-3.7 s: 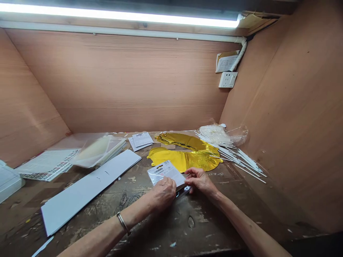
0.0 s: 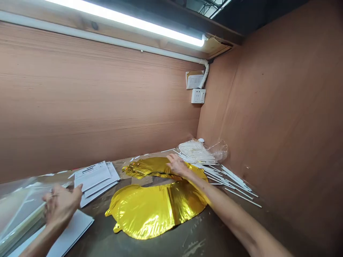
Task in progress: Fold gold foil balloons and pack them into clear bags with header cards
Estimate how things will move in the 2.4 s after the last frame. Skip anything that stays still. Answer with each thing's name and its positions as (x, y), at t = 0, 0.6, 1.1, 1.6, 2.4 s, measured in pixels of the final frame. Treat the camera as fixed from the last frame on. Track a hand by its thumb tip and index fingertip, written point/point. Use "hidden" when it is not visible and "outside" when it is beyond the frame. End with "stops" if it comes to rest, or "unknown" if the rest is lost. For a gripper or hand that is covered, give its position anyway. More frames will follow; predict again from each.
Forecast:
gold foil balloon: (160, 206) (167, 204) (161, 211) (149, 227) outside
left hand: (85, 183)/(74, 185) (160, 225)/(163, 204) unknown
right hand: (167, 164)/(165, 159) (200, 172)/(197, 172) (196, 174)/(194, 181) (191, 179)/(186, 181) (180, 188)/(181, 193)

